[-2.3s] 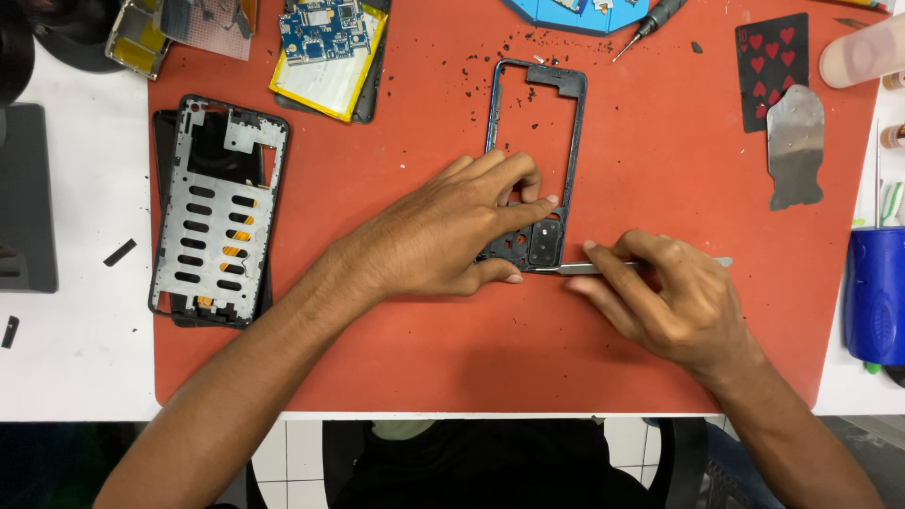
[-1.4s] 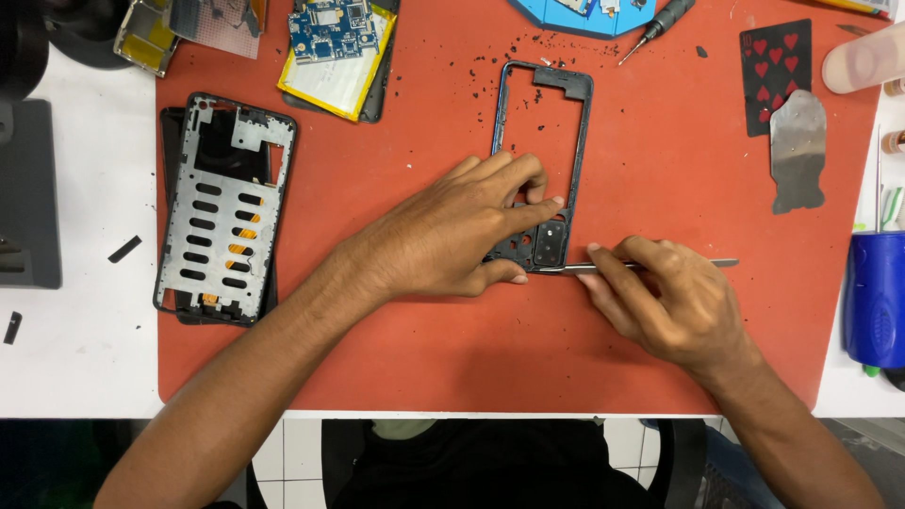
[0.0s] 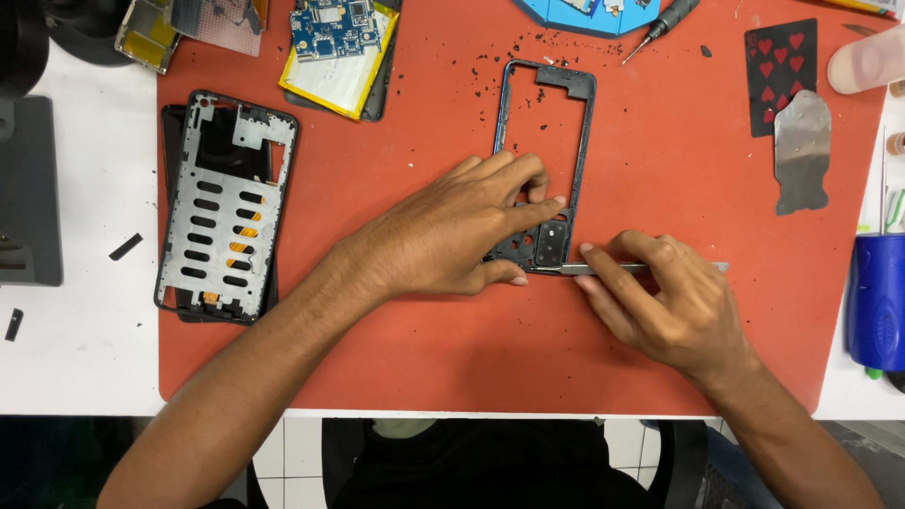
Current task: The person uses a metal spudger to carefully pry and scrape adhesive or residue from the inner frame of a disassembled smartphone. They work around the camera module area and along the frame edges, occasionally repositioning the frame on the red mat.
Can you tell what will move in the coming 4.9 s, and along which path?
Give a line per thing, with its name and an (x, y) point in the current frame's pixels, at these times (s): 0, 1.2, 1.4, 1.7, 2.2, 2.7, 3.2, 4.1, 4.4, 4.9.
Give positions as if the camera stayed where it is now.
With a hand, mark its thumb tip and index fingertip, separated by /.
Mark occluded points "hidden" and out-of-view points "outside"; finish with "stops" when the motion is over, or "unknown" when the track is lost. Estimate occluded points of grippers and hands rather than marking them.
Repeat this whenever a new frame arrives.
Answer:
thin metal spudger: (632, 267) (634, 276) (633, 271) (634, 277) (636, 276) (641, 267) (640, 279) (638, 281) (633, 282) (640, 284)
right hand: (585, 272)/(591, 245) (587, 269)/(607, 271) (593, 264)/(589, 253) (586, 267)/(609, 273) (589, 267)/(612, 273) (578, 275)/(597, 251) (579, 270)/(587, 266) (587, 267)/(599, 279) (586, 264)/(599, 285) (589, 265)/(603, 286)

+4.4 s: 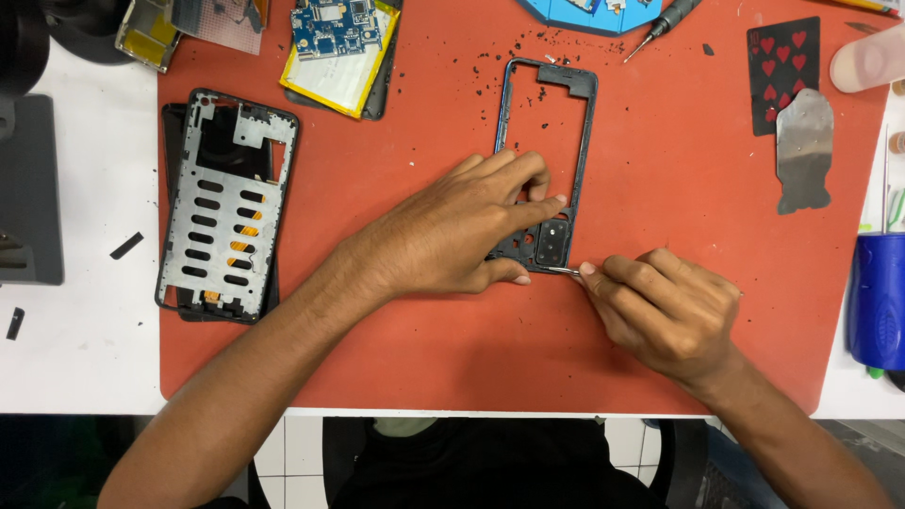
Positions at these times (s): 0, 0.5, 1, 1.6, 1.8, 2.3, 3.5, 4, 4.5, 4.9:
thin metal spudger: (633, 281) (641, 283) (631, 285) (659, 270) (657, 279) (654, 287) (645, 293) (662, 272) (673, 258) (647, 269)
left hand: (522, 288)/(559, 217) (522, 289)/(560, 217) (522, 289)/(562, 216) (562, 276)/(578, 224) (585, 260)/(571, 249) (581, 286)/(565, 282) (554, 253)/(534, 255) (537, 136)/(517, 152) (466, 81)/(463, 91) (494, 276)/(545, 213)
right hand: (587, 263)/(600, 284) (589, 263)/(603, 285) (581, 268)/(588, 282) (606, 259)/(607, 247) (597, 267)/(595, 244) (595, 275)/(590, 277) (591, 287)/(606, 307) (606, 258)/(616, 256) (657, 241)/(644, 208) (611, 256)/(587, 260)

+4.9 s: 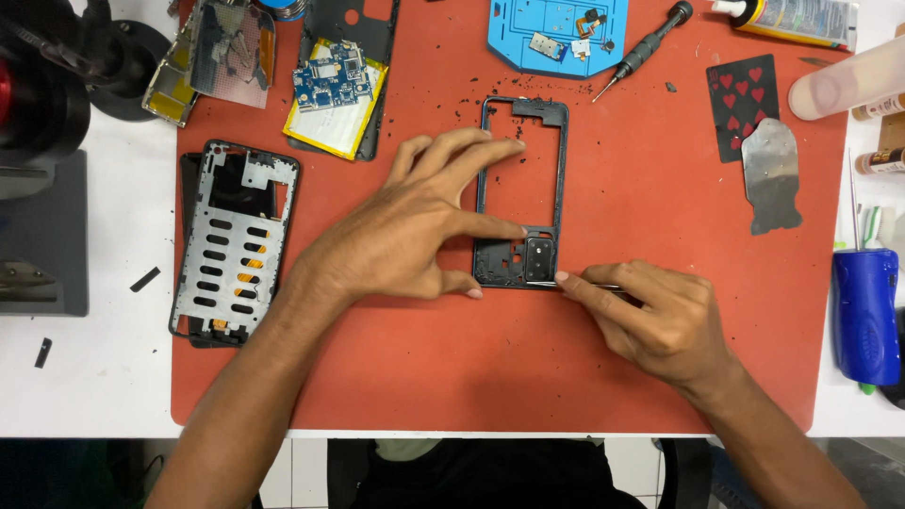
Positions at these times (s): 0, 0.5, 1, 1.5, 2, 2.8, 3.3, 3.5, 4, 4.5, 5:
thin metal spudger: (619, 290) (610, 299) (604, 300) (607, 299) (608, 302) (607, 303) (606, 294) (604, 301) (602, 300) (608, 295) (598, 297)
right hand: (587, 279)/(564, 283) (584, 284)/(559, 282) (586, 287)/(549, 280) (576, 285)/(561, 290) (577, 285)/(554, 286) (569, 285)/(556, 291) (589, 284)/(543, 281) (586, 291)/(540, 281) (572, 284)/(544, 286) (577, 285)/(545, 284) (584, 286)/(539, 283)

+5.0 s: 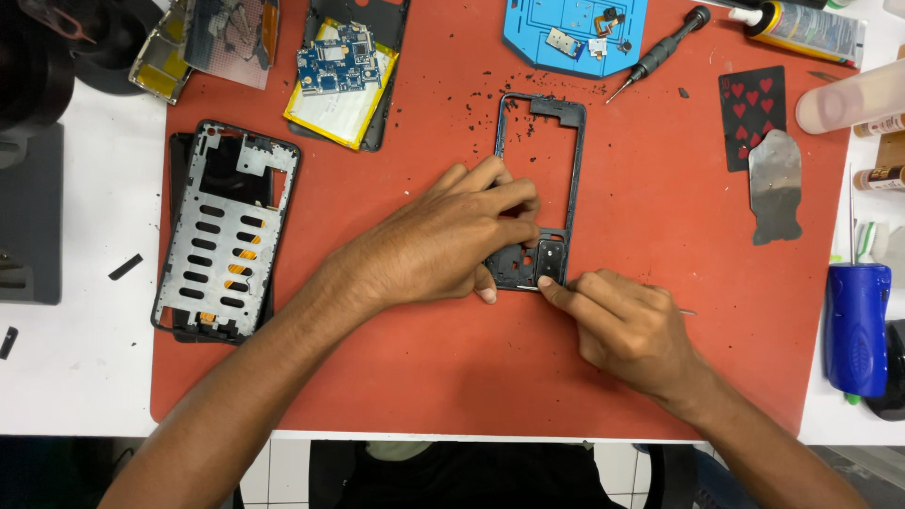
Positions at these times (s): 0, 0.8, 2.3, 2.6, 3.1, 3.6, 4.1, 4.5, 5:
thin metal spudger: (607, 300) (614, 301) (606, 304) (612, 288) (613, 292) (615, 295) (611, 294) (617, 290) (626, 291)
right hand: (592, 288)/(547, 283) (576, 289)/(554, 285) (584, 288)/(568, 290) (573, 289)/(587, 267) (594, 275)/(610, 299) (596, 280)/(612, 301) (574, 290)/(602, 294) (578, 290)/(595, 280) (576, 285)/(571, 274)

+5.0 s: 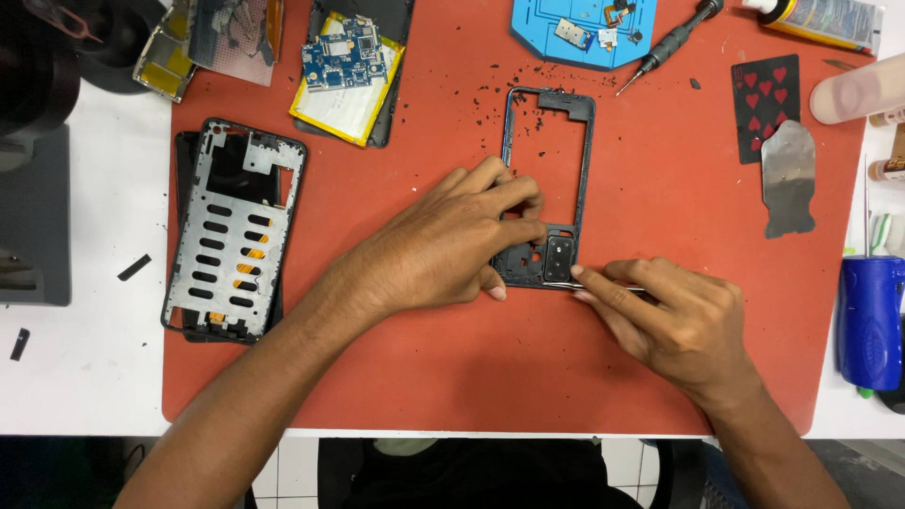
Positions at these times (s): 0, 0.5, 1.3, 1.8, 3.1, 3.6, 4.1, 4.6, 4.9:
dark hollow smartphone frame: (544, 188) (543, 189) (542, 190) (541, 190) (543, 189) (543, 182) (526, 176) (491, 192) (472, 217)
left hand: (497, 295)/(531, 247) (496, 292)/(526, 249) (501, 297)/(528, 247) (499, 297)/(531, 247) (499, 296)/(531, 246) (512, 303)/(537, 239) (514, 303)/(529, 232) (535, 308)/(513, 241) (555, 309)/(507, 251)
right hand: (583, 283)/(578, 272) (582, 281)/(572, 283) (583, 285)/(589, 271) (593, 280)/(593, 270) (586, 278)/(601, 279) (591, 294)/(628, 297) (588, 286)/(614, 283) (591, 283)/(606, 267) (601, 279)/(613, 266)

